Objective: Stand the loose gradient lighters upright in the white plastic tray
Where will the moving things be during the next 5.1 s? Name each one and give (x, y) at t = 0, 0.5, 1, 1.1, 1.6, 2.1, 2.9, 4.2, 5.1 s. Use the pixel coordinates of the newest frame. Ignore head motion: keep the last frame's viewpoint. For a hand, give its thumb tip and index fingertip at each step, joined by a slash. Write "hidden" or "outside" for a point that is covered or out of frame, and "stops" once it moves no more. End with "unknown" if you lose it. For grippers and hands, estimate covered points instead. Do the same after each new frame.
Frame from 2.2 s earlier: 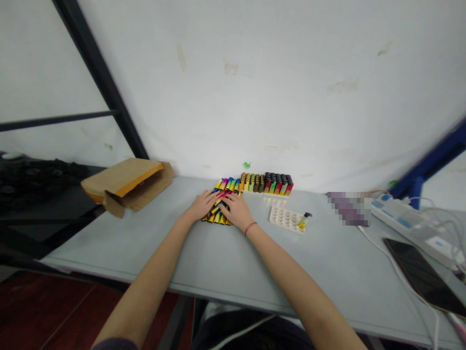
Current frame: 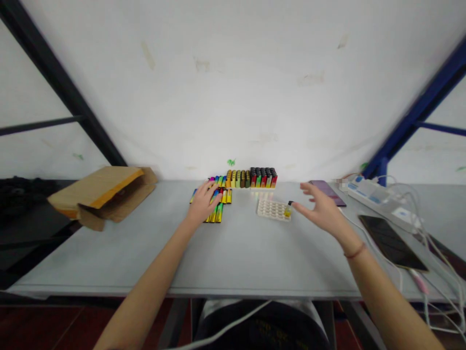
white plastic tray: (274, 209) (277, 211) (273, 208) (274, 208) (290, 203) (299, 201) (261, 183) stops
white plastic tray: (263, 188) (263, 188) (263, 188) (263, 188) (263, 188) (267, 190) (266, 214) stops
gold gradient lighter: (288, 209) (292, 199) (199, 183) (200, 189) hidden hidden hidden hidden hidden
left hand: (219, 195)/(221, 186) (277, 212)/(279, 203) (204, 180)/(207, 187) (203, 184)/(205, 191) (232, 182)/(235, 179) (266, 181)/(268, 178) (259, 215)/(250, 190) (252, 211)/(252, 199) (251, 199)/(245, 197)
right hand: (292, 201)/(296, 188) (286, 202)/(287, 204) (276, 218)/(278, 201) (279, 221)/(279, 207) (296, 213)/(296, 204) (305, 209)/(306, 206) (269, 189)/(264, 186) (268, 221)/(269, 204) (268, 221)/(268, 204)

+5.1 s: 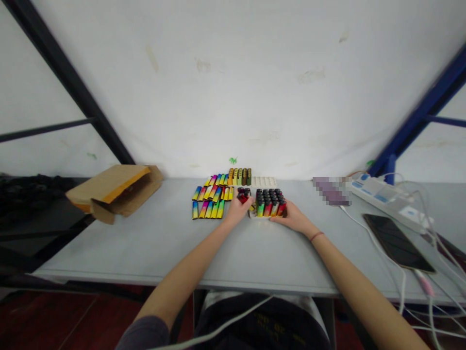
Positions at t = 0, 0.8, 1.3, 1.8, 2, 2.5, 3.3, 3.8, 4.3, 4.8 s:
bunch of red gradient lighters: (244, 196) (221, 174) (222, 174) (216, 178) (215, 179) (215, 179) (215, 179) (215, 179) hidden hidden
bunch of green gradient lighters: (260, 203) (260, 203) (260, 203) (260, 203) (260, 203) (260, 201) (256, 199) (255, 196) (227, 191) (203, 187)
left hand: (252, 197)/(246, 194) (224, 177)/(219, 177) (226, 173)/(216, 172) (223, 177)/(219, 172) (223, 180)/(220, 176) (263, 210)/(259, 189) (262, 208)/(258, 189) (259, 199)/(256, 186) unknown

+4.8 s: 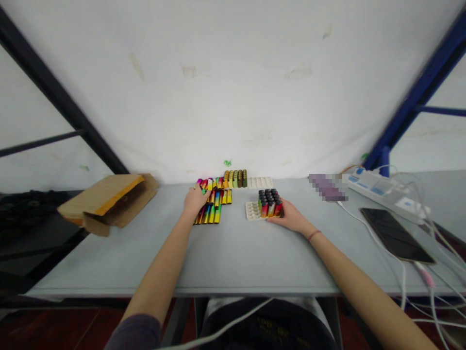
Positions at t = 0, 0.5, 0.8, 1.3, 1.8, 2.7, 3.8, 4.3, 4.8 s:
bunch of rainbow gradient lighters: (263, 203) (263, 203) (263, 203) (261, 196) (259, 200) (209, 201) (215, 204) (211, 202) (211, 203)
left hand: (209, 190)/(200, 185) (209, 189)/(199, 188) (224, 187)/(218, 177) (267, 209)/(262, 189) (263, 208)/(262, 198) (211, 205)/(207, 200) (218, 206)/(213, 202) (218, 206)/(215, 199) (220, 201)/(215, 195)

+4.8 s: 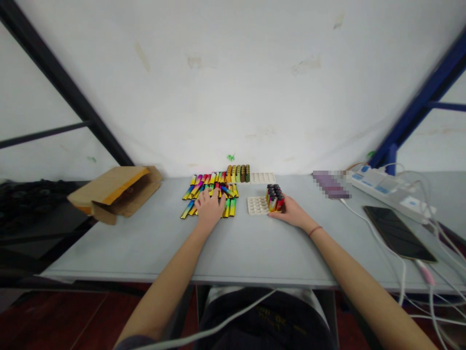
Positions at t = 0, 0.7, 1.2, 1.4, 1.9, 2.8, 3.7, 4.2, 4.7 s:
left hand: (223, 195)/(217, 189) (217, 218)/(218, 208) (219, 239)/(223, 222) (219, 234)/(216, 219) (211, 228)/(214, 222) (214, 227)/(216, 212) (208, 222)/(208, 207) (212, 219)/(213, 206) (276, 211)/(267, 186)
right hand: (268, 214)/(270, 198) (269, 214)/(271, 198) (269, 214)/(271, 198) (269, 214)/(271, 198) (269, 214)/(271, 198) (231, 233)/(226, 216) (216, 225)/(221, 211) (235, 219)/(233, 209) (272, 218)/(273, 191)

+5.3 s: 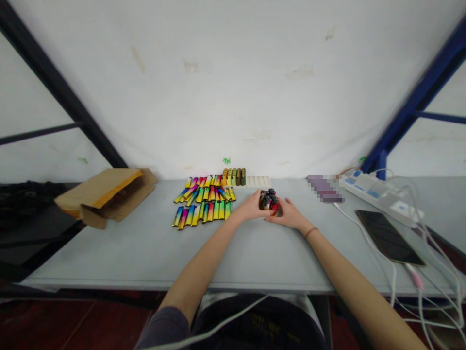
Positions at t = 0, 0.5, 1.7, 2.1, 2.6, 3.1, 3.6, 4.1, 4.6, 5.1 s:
bunch of rainbow gradient lighters: (264, 200) (261, 198) (215, 196) (215, 199) (212, 200) hidden hidden hidden hidden hidden
small bunch of red-gold lighters: (274, 203) (274, 203) (274, 203) (274, 203) (274, 203) (274, 203) (273, 201) (244, 188) (211, 180) (211, 183)
left hand: (270, 212)/(266, 196) (267, 206)/(266, 195) (219, 204)/(213, 195) (224, 200)/(212, 193) (225, 197)/(216, 192) (282, 212)/(269, 195) (276, 202)/(272, 201) (245, 181)/(244, 186) (212, 184)/(206, 188) (217, 185)/(210, 182)

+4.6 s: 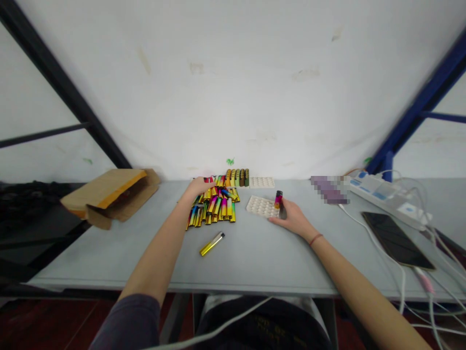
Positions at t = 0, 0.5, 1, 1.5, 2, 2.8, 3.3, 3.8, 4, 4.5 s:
white plastic tray: (264, 207) (264, 208) (264, 208) (264, 207) (263, 207) (265, 210) (263, 211) (263, 211) (264, 210) (272, 221)
gold gradient lighter: (213, 244) (213, 244) (213, 244) (189, 215) hidden hidden hidden hidden hidden hidden
green-gold gradient lighter: (282, 209) (282, 209) (282, 209) (282, 209) (283, 206) (292, 189) (233, 191) hidden hidden hidden
magenta-gold gradient lighter: (278, 199) (278, 199) (278, 199) (278, 199) (278, 199) (278, 199) (278, 199) (280, 203) (280, 199) (251, 196)
left hand: (215, 185)/(209, 189) (220, 185)/(213, 183) (221, 220)/(214, 221) (198, 217)/(195, 216) (251, 205)/(252, 202) (271, 212)/(273, 206) (232, 195)/(234, 192) (219, 201)/(219, 194) (254, 215)/(259, 208) (275, 245)/(277, 232)
right hand: (270, 218)/(273, 199) (269, 218)/(273, 199) (269, 218)/(273, 199) (270, 217)/(274, 200) (271, 212)/(273, 198) (290, 192)/(287, 191) (286, 193)/(286, 190) (277, 203)/(278, 205) (277, 200)/(276, 201) (248, 194)/(255, 191)

